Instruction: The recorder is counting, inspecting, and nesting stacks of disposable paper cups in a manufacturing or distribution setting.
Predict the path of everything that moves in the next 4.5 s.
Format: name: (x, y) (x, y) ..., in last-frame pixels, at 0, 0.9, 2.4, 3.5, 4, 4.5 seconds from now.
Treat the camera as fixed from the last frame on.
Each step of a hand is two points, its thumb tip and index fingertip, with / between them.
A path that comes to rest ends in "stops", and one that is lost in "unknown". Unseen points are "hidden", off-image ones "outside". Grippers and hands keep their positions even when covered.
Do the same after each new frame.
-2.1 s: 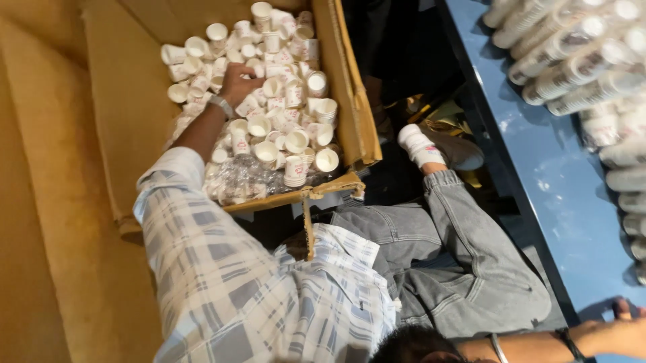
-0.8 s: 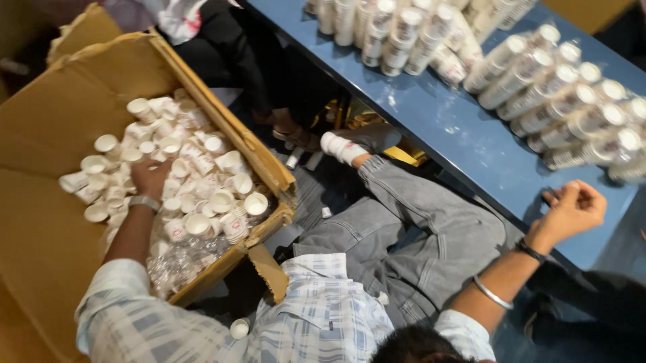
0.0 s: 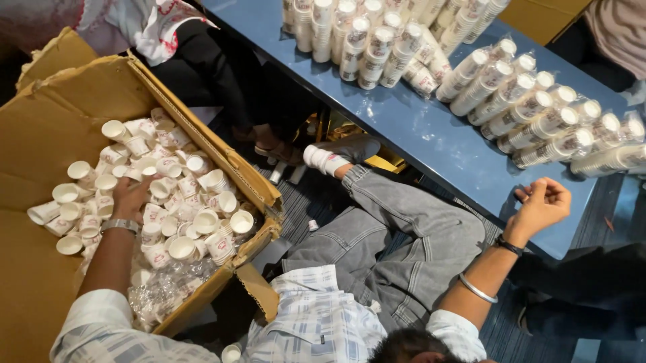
short stack of nested paper cups: hidden hidden (135, 77) (482, 152) (474, 149) (474, 158)
few nested white paper cups: hidden hidden hidden (487, 165) (514, 174) (514, 182)
few nested white paper cups: hidden hidden hidden (535, 144) (537, 139) (519, 175)
left hand: (158, 177)/(149, 178) (157, 182)/(157, 178) (98, 111)/(109, 83) (488, 150)/(498, 145) (487, 143)/(488, 142) (494, 160)/(491, 156)
right hand: (543, 178)/(546, 181) (541, 174)/(544, 176) (546, 175)/(547, 177) (504, 171)/(498, 163) (516, 185)/(511, 181) (504, 182)/(512, 184)

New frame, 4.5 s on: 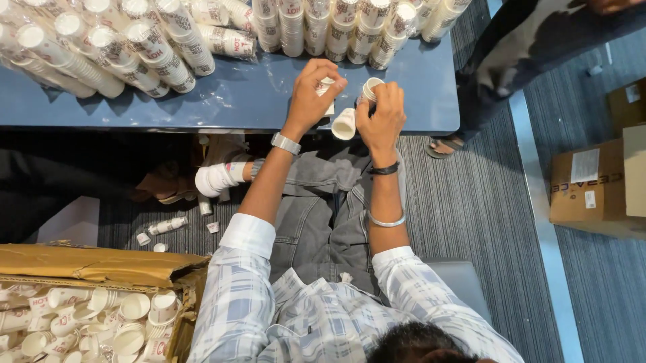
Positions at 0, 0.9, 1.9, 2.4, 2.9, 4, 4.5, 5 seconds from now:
short stack of nested paper cups: (325, 93) (300, 78) (340, 105) (340, 102) (336, 99) (324, 98) (324, 102) (327, 104)
few nested white paper cups: (372, 91) (369, 114) (377, 86) hidden hidden hidden hidden hidden
white paper cup with red print: hidden hidden hidden hidden hidden (367, 76) (363, 103) hidden
left hand: (343, 82)/(338, 81) (296, 58)/(296, 59) (351, 123)/(353, 66) (352, 117)/(350, 66) (348, 111)/(343, 85) (337, 104)/(339, 95) (326, 92)/(336, 98) (326, 93)/(332, 104)
right hand: (365, 96)/(373, 94) (367, 119)/(372, 116) (381, 92)/(386, 87) (350, 111)/(344, 108) (350, 103)/(351, 100) (375, 92)/(375, 88) (371, 112)/(367, 106) (346, 105)/(347, 104)

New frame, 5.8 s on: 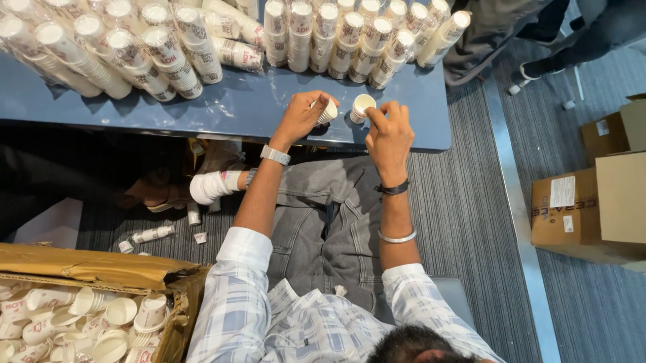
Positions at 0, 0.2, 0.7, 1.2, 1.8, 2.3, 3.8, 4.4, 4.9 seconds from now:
white paper cup with red print: hidden hidden (372, 86) (365, 105) hidden hidden hidden hidden hidden
white paper cup with red print: hidden hidden hidden hidden (360, 86) (361, 101) hidden hidden hidden
left hand: (328, 96)/(337, 107) (328, 93)/(335, 110) (323, 91)/(333, 111) (324, 89)/(334, 112) (320, 86)/(331, 114) (318, 82)/(330, 111) (316, 81)/(324, 114) (314, 81)/(327, 114) (317, 84)/(329, 110)
right hand: (373, 119)/(368, 111) (343, 119)/(343, 112) (380, 100)/(381, 95) (355, 117)/(354, 110) (367, 98)/(369, 96) (367, 112)/(365, 107) (329, 119)/(330, 117) (370, 112)/(363, 104) (323, 123)/(324, 121)

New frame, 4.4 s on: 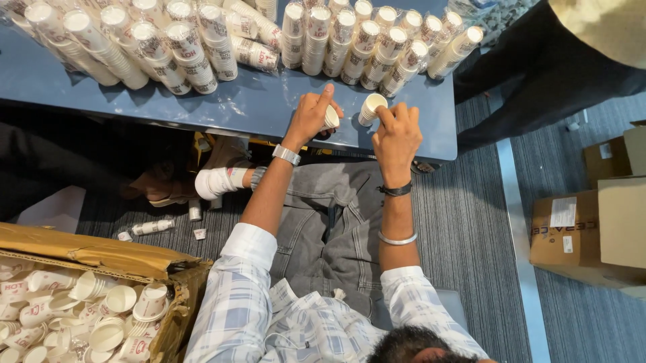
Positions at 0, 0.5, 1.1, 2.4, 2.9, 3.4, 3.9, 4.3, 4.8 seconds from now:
white paper cup with red print: hidden hidden hidden hidden hidden (383, 97) (384, 92) (403, 92) (455, 104)
left hand: (330, 84)/(339, 117) (332, 87)/(341, 113) (326, 81)/(339, 98) (320, 79)/(340, 99) (317, 79)/(340, 99) (309, 78)/(339, 99) stops
right hand: (383, 118)/(377, 110) (336, 126)/(338, 124) (395, 100)/(396, 93) (388, 109)/(384, 104) (330, 128)/(332, 123) (395, 112)/(392, 99) (392, 113)/(387, 99) (424, 109)/(425, 100) (464, 144)/(480, 117)

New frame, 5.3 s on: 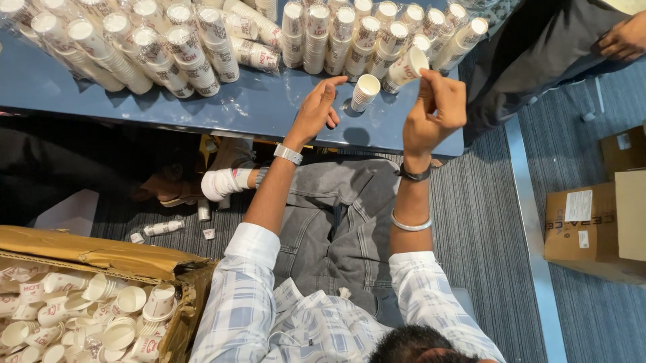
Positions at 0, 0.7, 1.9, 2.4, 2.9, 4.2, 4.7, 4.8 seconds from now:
white paper cup with red print: (408, 67) (368, 96) hidden hidden hidden hidden hidden hidden
small stack of printed paper cups: hidden hidden hidden hidden hidden (366, 154) (379, 163) (378, 164)
left hand: (327, 83)/(344, 81) (332, 90)/(352, 94) (5, 318)/outside (33, 306)/(20, 308) (64, 298)/(53, 299) (354, 138)/(349, 127) (403, 150)/(401, 108) (400, 152)/(399, 111)
right hand: (429, 78)/(430, 71) (379, 104)/(377, 95) unknown

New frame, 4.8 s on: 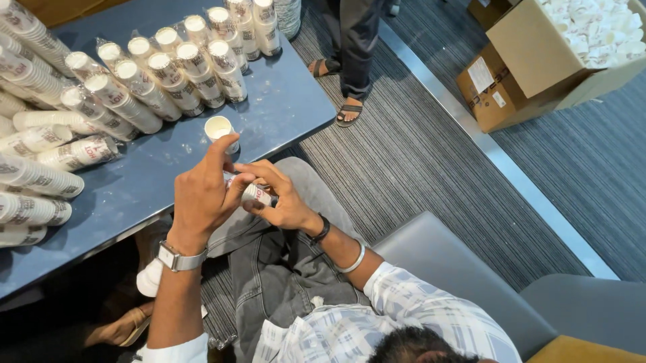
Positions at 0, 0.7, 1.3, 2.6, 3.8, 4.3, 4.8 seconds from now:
small stack of printed paper cups: (252, 193) (187, 179) (179, 177) (188, 176) (189, 178) stops
white paper cup with red print: hidden hidden hidden hidden (203, 118) (216, 133) (215, 132)
left hand: (256, 174)/(231, 138) (183, 177)/(193, 164) (164, 164)/(185, 158) (169, 168)/(200, 165) (170, 172)/(203, 167) (168, 171)/(204, 168) (165, 170)/(206, 171)
right hand: (246, 206)/(239, 167) (201, 188)/(195, 165) (223, 137)/(220, 136) (206, 152)/(199, 144) (208, 136)/(204, 130) (216, 149)/(206, 142) (199, 185)/(196, 181)

